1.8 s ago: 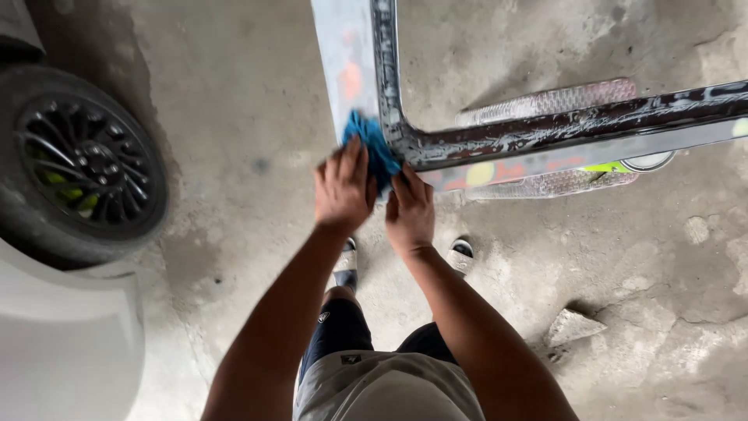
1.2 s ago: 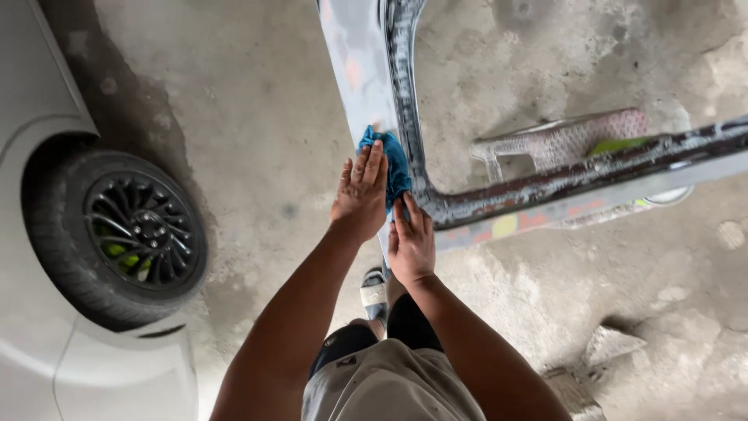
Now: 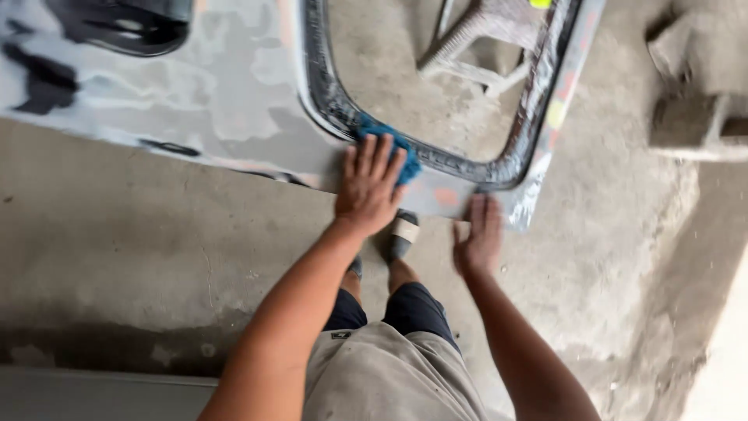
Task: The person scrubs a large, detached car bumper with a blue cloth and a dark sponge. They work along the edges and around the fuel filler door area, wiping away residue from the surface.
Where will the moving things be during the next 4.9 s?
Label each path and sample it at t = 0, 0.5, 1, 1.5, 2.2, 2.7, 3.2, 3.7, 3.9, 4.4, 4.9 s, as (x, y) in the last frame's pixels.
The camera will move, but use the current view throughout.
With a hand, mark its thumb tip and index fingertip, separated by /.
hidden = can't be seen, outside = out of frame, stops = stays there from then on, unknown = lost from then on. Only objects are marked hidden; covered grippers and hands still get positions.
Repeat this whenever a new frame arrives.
blue cloth: (389, 150) (329, 122) (321, 109) (335, 114) (339, 112) (362, 132) stops
dark rectangular sanding sponge: (480, 201) (463, 183) (522, 206) (410, 172) (432, 179) (462, 192) (475, 192) (511, 196) (479, 188) (470, 190) (476, 197)
left hand: (404, 185)/(401, 147) (328, 153)/(327, 114) (327, 143)/(318, 100) (338, 148)/(338, 108) (346, 147)/(342, 107) (374, 166)/(369, 126) stops
right hand: (455, 220)/(479, 194) (430, 210)/(458, 177) (485, 212)/(524, 201) (370, 198)/(415, 174) (401, 210)/(437, 177) (432, 224)/(464, 196) (446, 224)/(476, 193) (480, 209)/(511, 194) (455, 206)/(491, 194) (439, 216)/(477, 191) (441, 222)/(480, 197)

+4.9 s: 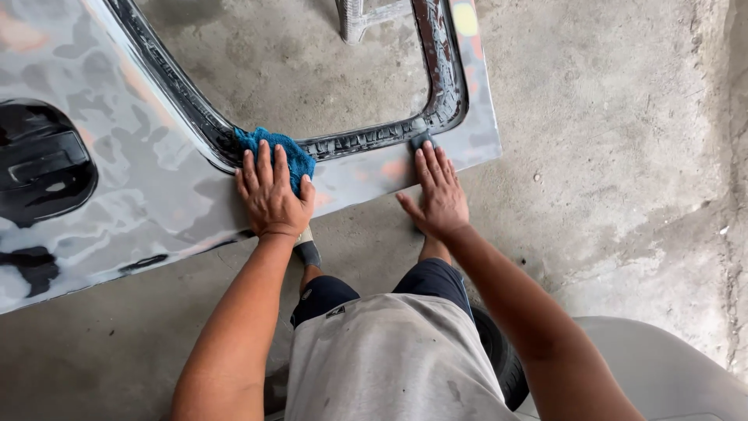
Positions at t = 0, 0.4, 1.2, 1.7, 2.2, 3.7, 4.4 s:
dark rectangular sanding sponge: (422, 147) (420, 145) (505, 129) (478, 122) (492, 141) (407, 154) (491, 123)
right hand: (402, 189)/(427, 144) (391, 188)/(422, 145) (462, 150)/(496, 126) (445, 145)/(478, 119) (474, 166)/(491, 142) (387, 208)/(404, 160) (443, 153)/(477, 122)

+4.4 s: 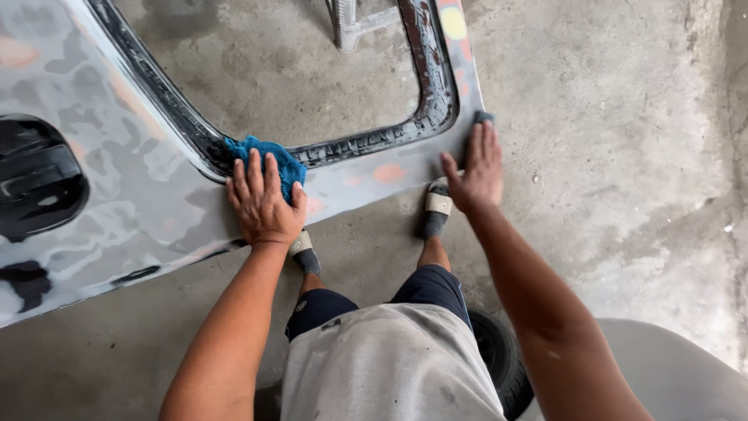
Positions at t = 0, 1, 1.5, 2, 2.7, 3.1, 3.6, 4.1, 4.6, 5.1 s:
blue cloth: (269, 167) (455, 123) (165, 212) (109, 236) (120, 238) (242, 210) (197, 231) (197, 231) (222, 224) (229, 226)
dark rectangular sanding sponge: (482, 126) (473, 127) (468, 128) (232, 204) (250, 206) (341, 181) (246, 235) (230, 257) (121, 257) (135, 249)
left hand: (296, 185)/(267, 154) (463, 168)/(462, 129) (206, 223)/(171, 200) (150, 251)/(118, 222) (167, 246)/(130, 222) (272, 226)/(245, 189) (228, 235)/(225, 208) (204, 254)/(190, 234) (131, 262)/(119, 256) (142, 256)/(135, 238)
right hand: (434, 158)/(468, 125) (468, 163)/(474, 128) (446, 156)/(469, 122) (245, 250)/(236, 203) (266, 245)/(253, 205) (360, 214)/(340, 180) (258, 251)/(237, 223) (233, 258)/(232, 241) (245, 241)/(251, 198) (251, 249)/(234, 213)

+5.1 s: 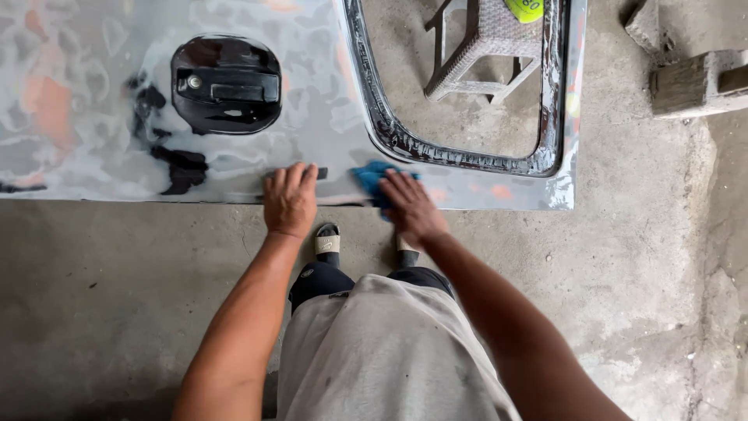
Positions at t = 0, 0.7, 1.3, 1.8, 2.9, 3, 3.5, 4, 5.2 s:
blue cloth: (381, 185) (443, 184) (443, 183) (446, 183) (352, 142) (356, 142) (349, 79) (358, 74) (393, 126)
dark rectangular sanding sponge: (306, 174) (389, 183) (337, 161) (304, 153) (295, 169) (305, 154) (306, 113) (311, 63) (335, 75)
left hand: (308, 182)/(311, 166) (406, 231)/(399, 188) (370, 201)/(356, 161) (357, 185)/(337, 148) (311, 211)/(305, 170) (323, 204)/(321, 164) (330, 149)/(322, 113) (340, 93)/(330, 61) (357, 113)/(338, 78)
right hand: (384, 211)/(383, 177) (439, 210)/(445, 178) (437, 211)/(442, 178) (438, 209)/(444, 176) (342, 170)/(355, 138) (346, 173)/(357, 142) (341, 106)/(351, 77) (352, 106)/(357, 77) (399, 159)/(393, 131)

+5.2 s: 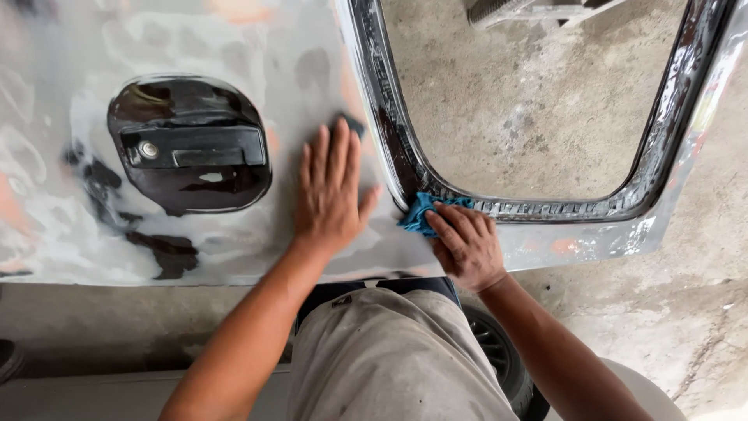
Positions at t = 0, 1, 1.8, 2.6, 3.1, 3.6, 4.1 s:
blue cloth: (430, 214) (501, 226) (503, 229) (554, 232) (403, 230) (199, 245) (432, 229)
dark rectangular sanding sponge: (347, 132) (379, 207) (461, 241) (294, 248) (247, 244) (130, 248) (286, 226)
left hand: (380, 186)/(351, 135) (411, 256)/(383, 208) (462, 286)/(463, 244) (339, 267)/(298, 240) (285, 277)/(254, 241) (182, 277)/(139, 241) (304, 276)/(290, 223)
right hand: (435, 240)/(429, 211) (480, 251)/(496, 223) (489, 251)/(502, 228) (526, 253)/(549, 228) (374, 259)/(395, 224) (212, 276)/(195, 245) (408, 244)/(438, 221)

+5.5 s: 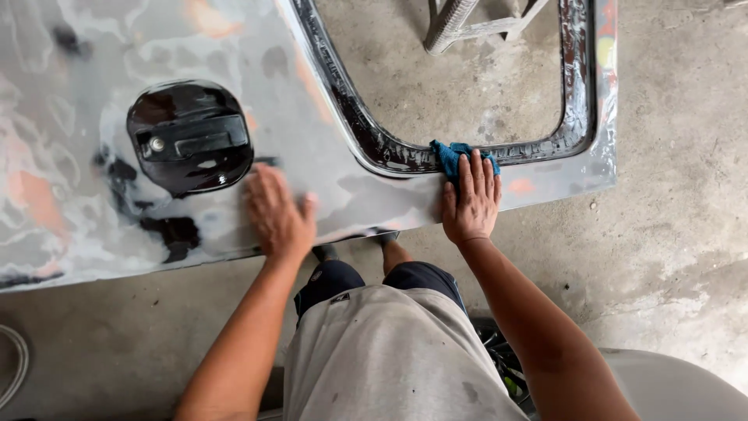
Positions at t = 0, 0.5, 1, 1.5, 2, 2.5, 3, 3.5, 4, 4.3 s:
blue cloth: (463, 163) (432, 159) (327, 105) (312, 73) (316, 75) (311, 66) (114, 45) (302, 92) (332, 132) (336, 133)
dark rectangular sanding sponge: (265, 170) (279, 162) (181, 22) (247, 20) (244, 38) (240, 56) (59, 118) (207, 48) (259, 87) (256, 41)
left hand: (335, 203)/(302, 167) (317, 193)/(272, 158) (231, 56)/(186, 17) (279, 79)/(256, 23) (299, 79)/(296, 28) (244, 104)/(233, 50) (113, 139)/(66, 116) (236, 101)/(210, 49) (277, 146)/(263, 89) (288, 100)/(267, 47)
right hand: (449, 187)/(464, 156) (412, 189)/(427, 156) (298, 138)/(317, 94) (293, 111)/(304, 66) (296, 110)/(311, 67) (293, 107)/(304, 60) (107, 93)/(97, 45) (296, 133)/(308, 94) (321, 161)/(336, 126) (322, 161)/(337, 126)

